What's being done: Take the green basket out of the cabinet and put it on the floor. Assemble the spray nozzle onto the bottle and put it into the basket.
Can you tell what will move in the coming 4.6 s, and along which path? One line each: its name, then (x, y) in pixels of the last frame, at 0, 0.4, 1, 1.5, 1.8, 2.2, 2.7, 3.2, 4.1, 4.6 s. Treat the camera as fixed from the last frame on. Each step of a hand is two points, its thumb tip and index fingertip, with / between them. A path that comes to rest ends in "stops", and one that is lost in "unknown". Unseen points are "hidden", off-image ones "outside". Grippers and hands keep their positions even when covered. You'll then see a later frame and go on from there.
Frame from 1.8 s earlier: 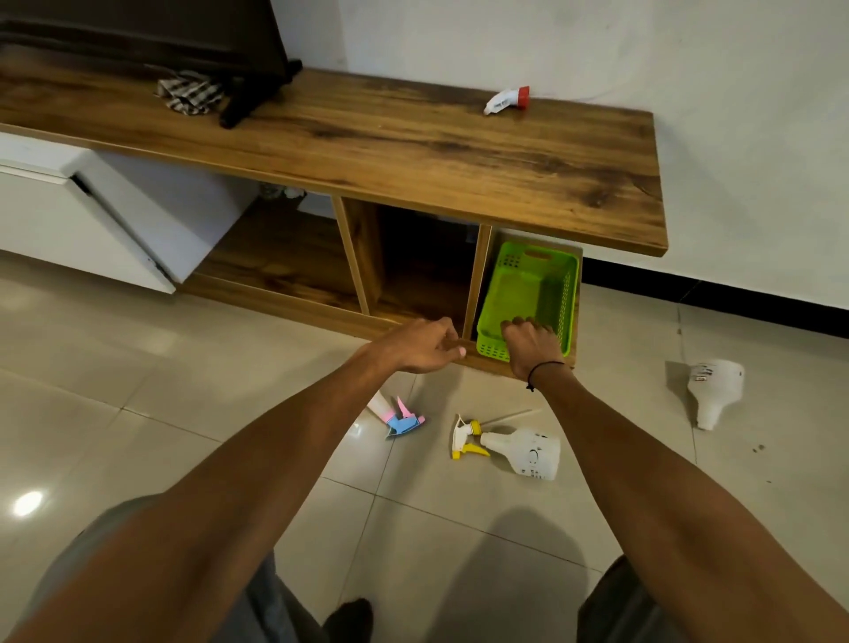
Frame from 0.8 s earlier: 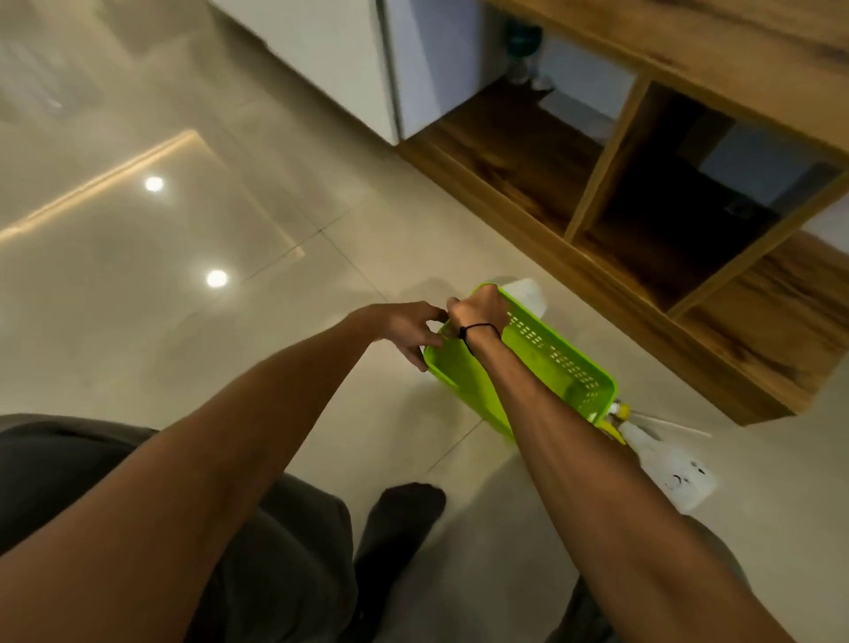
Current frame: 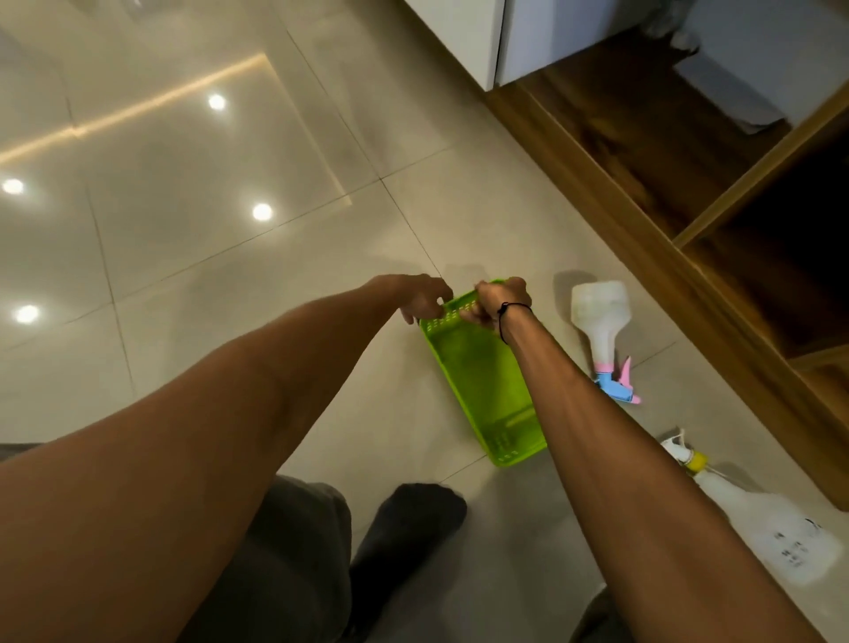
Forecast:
spray bottle with blue and pink nozzle: (602, 325) (602, 325) (611, 307) (566, 253) (532, 250) (547, 211) (538, 210) (549, 212) (548, 225) (527, 281)
left hand: (438, 312)/(447, 305) (488, 269)/(491, 267) (518, 309)/(530, 292) (518, 288)/(575, 229) (498, 284)/(534, 235) (548, 177)/(516, 207) (535, 136)/(511, 215) (548, 147)/(524, 218) (536, 191)/(549, 199) (493, 313)/(533, 264)
right hand: (478, 292)/(483, 296) (573, 288)/(578, 296) (595, 367)/(614, 350) (567, 295)/(578, 290) (538, 295)/(559, 264) (580, 242)/(577, 257) (571, 248)/(572, 249) (588, 245)/(581, 258) (614, 247)/(581, 268) (554, 283)/(568, 282)

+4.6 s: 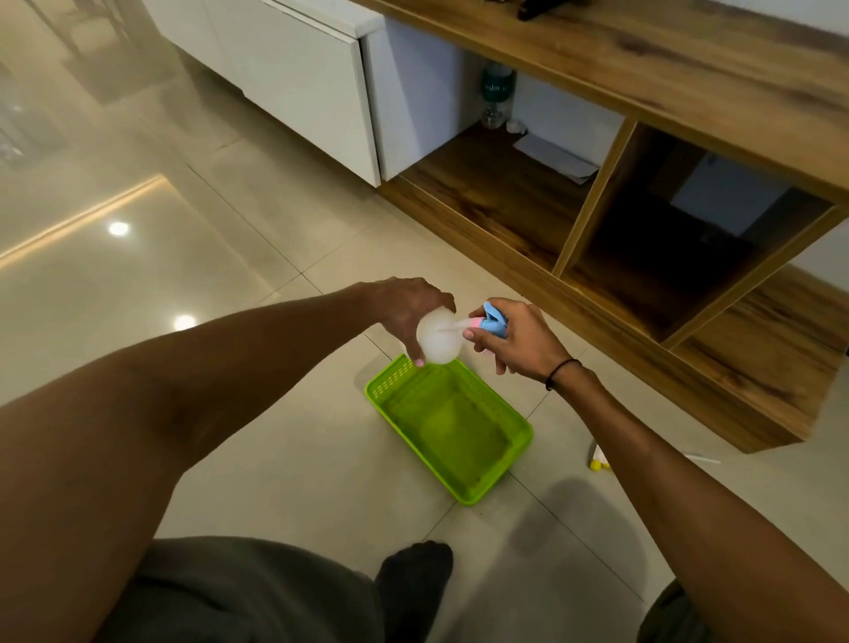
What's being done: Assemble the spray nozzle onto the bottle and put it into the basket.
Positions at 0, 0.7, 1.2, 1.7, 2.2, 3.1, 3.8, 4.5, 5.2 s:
spray bottle with blue and pink nozzle: (446, 333) (428, 371) (427, 373) (435, 381) stops
white plastic bottle: (714, 489) (714, 489) (714, 489) (714, 489) (714, 489) (717, 494) (649, 397) (629, 388) (626, 387)
yellow and white spray nozzle: (598, 459) (598, 459) (598, 459) (598, 459) (598, 459) (598, 459) (598, 459) (698, 421) (823, 384)
left hand: (425, 367)/(448, 318) (410, 359)/(423, 332) (437, 354)/(446, 325) (537, 332)/(548, 319) (636, 397)/(654, 380) (669, 440)/(676, 408) (637, 424)/(636, 388) (613, 416)/(615, 380) (594, 415)/(610, 382)
right hand: (465, 330)/(476, 326) (421, 354)/(433, 332) (419, 363)/(433, 331) (531, 331)/(550, 296) (658, 416)/(673, 394) (677, 457)/(701, 464) (658, 449)/(659, 423) (706, 438)/(713, 436) (796, 389)/(788, 385)

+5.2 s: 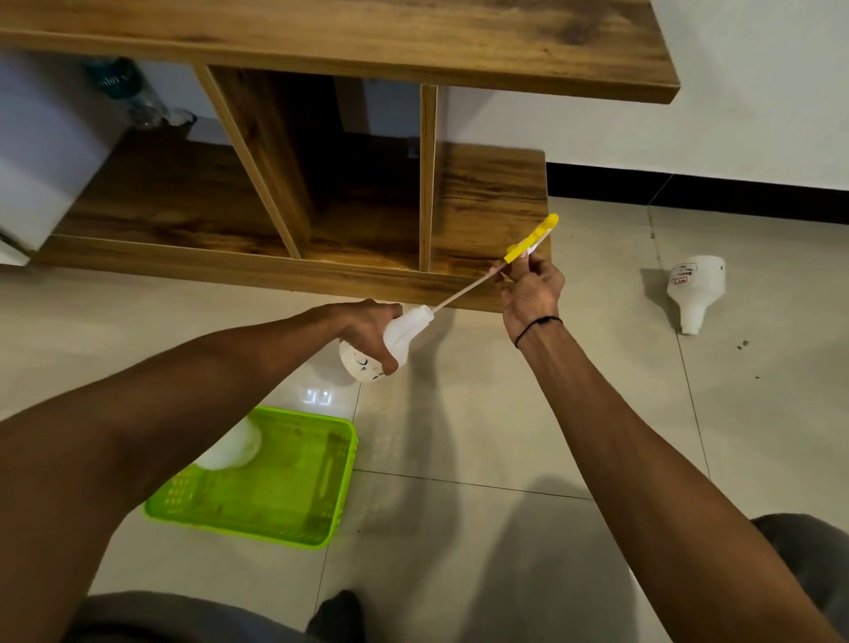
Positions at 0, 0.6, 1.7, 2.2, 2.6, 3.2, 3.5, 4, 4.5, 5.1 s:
white plastic bottle: (383, 343) (402, 336) (392, 335) (405, 297) (389, 295) (383, 284) (376, 289) (369, 292) (371, 305) (361, 322)
yellow and white spray nozzle: (531, 240) (465, 276) (441, 264) (455, 255) (467, 247) (467, 252) (460, 249) (455, 257) (452, 260) (426, 268)
left hand: (392, 376)/(395, 333) (421, 358)/(417, 318) (410, 354)/(408, 326) (425, 330)/(392, 275) (359, 249)/(385, 303) (375, 272)/(352, 263) (370, 282)/(369, 289) (365, 287)/(358, 269) (363, 285)/(372, 306) (366, 364)/(360, 325)
right hand: (517, 255)/(512, 254) (451, 293)/(450, 284) (430, 289)/(430, 278) (431, 276)/(434, 268) (441, 265)/(438, 260) (437, 268)/(435, 265) (430, 268)/(427, 261) (427, 276)/(425, 267) (428, 278)/(422, 270) (404, 289)/(399, 283)

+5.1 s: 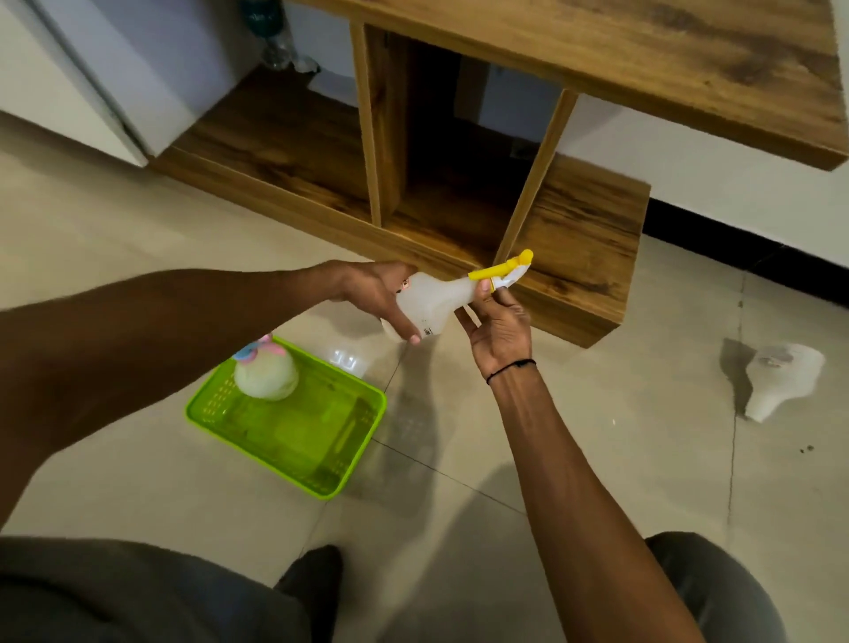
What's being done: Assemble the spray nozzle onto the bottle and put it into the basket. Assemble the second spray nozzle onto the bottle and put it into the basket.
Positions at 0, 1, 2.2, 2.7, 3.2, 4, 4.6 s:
white plastic bottle: (424, 304) (313, 383) (317, 399) stops
yellow and white spray nozzle: (505, 270) (323, 344) (292, 377) stops
white plastic bottle: (781, 378) (781, 378) (781, 378) (781, 378) (781, 378) (791, 373) (738, 365)
left hand: (418, 344)/(421, 306) (273, 331)/(298, 310) (349, 321)/(356, 305) (521, 332)/(524, 317) (664, 346)/(674, 334) (737, 367)/(740, 358) (720, 391)/(747, 340)
right hand: (476, 285)/(473, 277) (316, 373)/(310, 344) (344, 386)/(338, 355) (511, 331)/(513, 333) (660, 343)/(662, 346) (752, 387)/(792, 404) (762, 350)/(772, 363)

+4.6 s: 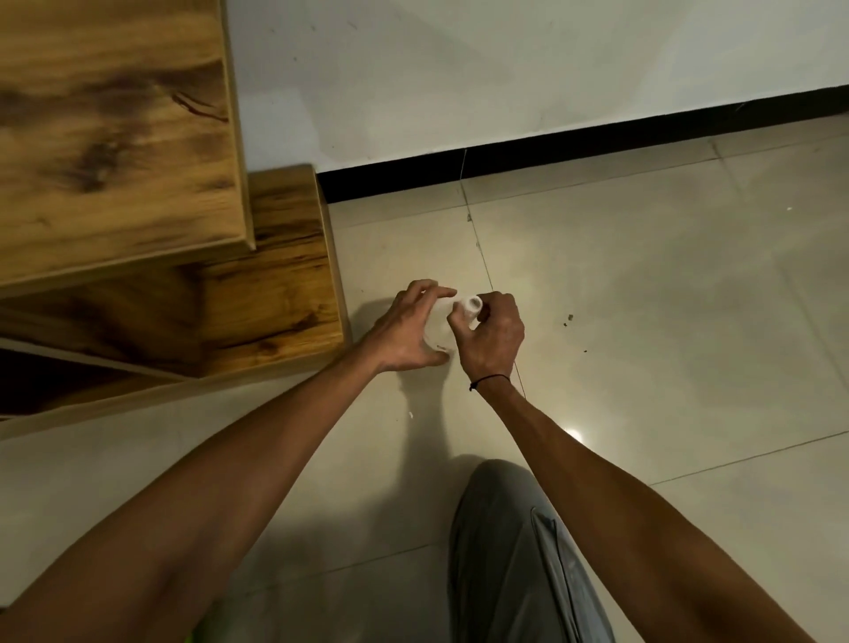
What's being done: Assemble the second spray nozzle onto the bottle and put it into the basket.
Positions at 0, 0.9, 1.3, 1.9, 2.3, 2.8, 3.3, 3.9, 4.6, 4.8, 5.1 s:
white plastic bottle: (451, 326) (119, 418) outside outside outside outside outside outside outside outside outside
left hand: (448, 361)/(451, 294) (189, 488)/(112, 346) outside outside outside outside outside outside outside outside outside
right hand: (458, 305)/(473, 310) (10, 386)/(91, 366) outside outside outside outside unknown

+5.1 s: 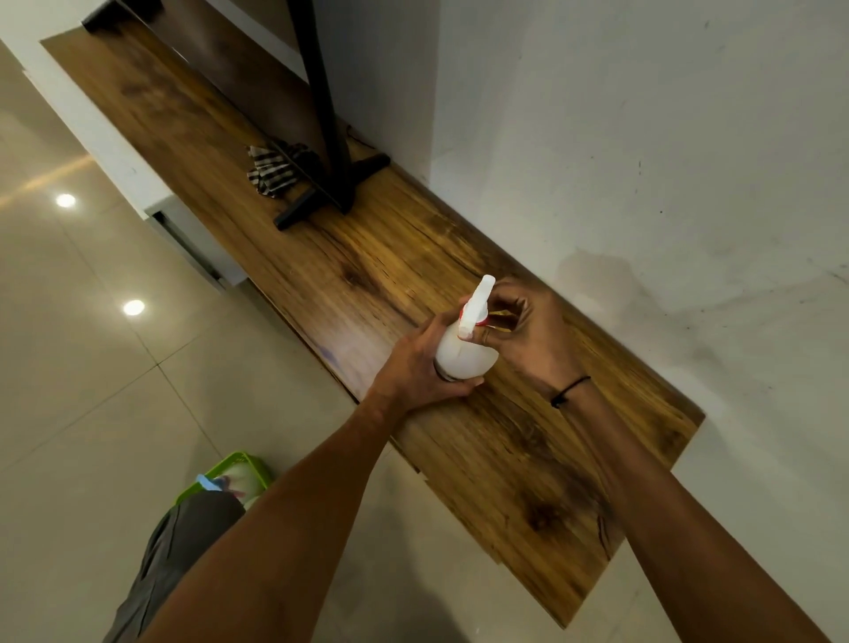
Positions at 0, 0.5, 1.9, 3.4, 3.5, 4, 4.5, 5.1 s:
white plastic bottle: (464, 351) (458, 352) (439, 375) (442, 388) (443, 387) (443, 386) (442, 388) (415, 384)
red and white spray nozzle: (475, 308) (473, 302) (465, 332) (470, 333) (472, 333) (462, 336) (460, 339) (434, 349)
left hand: (484, 379)/(457, 318) (483, 380)/(451, 309) (467, 411)/(441, 342) (462, 430)/(447, 342) (463, 428)/(448, 348) (472, 428)/(435, 349) (469, 430)/(443, 345) (451, 410)/(401, 342)
right hand: (458, 332)/(468, 304) (443, 317)/(483, 296) (421, 347)/(468, 351) (427, 361)/(470, 356) (427, 361)/(471, 357) (422, 359)/(472, 355) (420, 358)/(473, 355) (397, 365)/(444, 357)

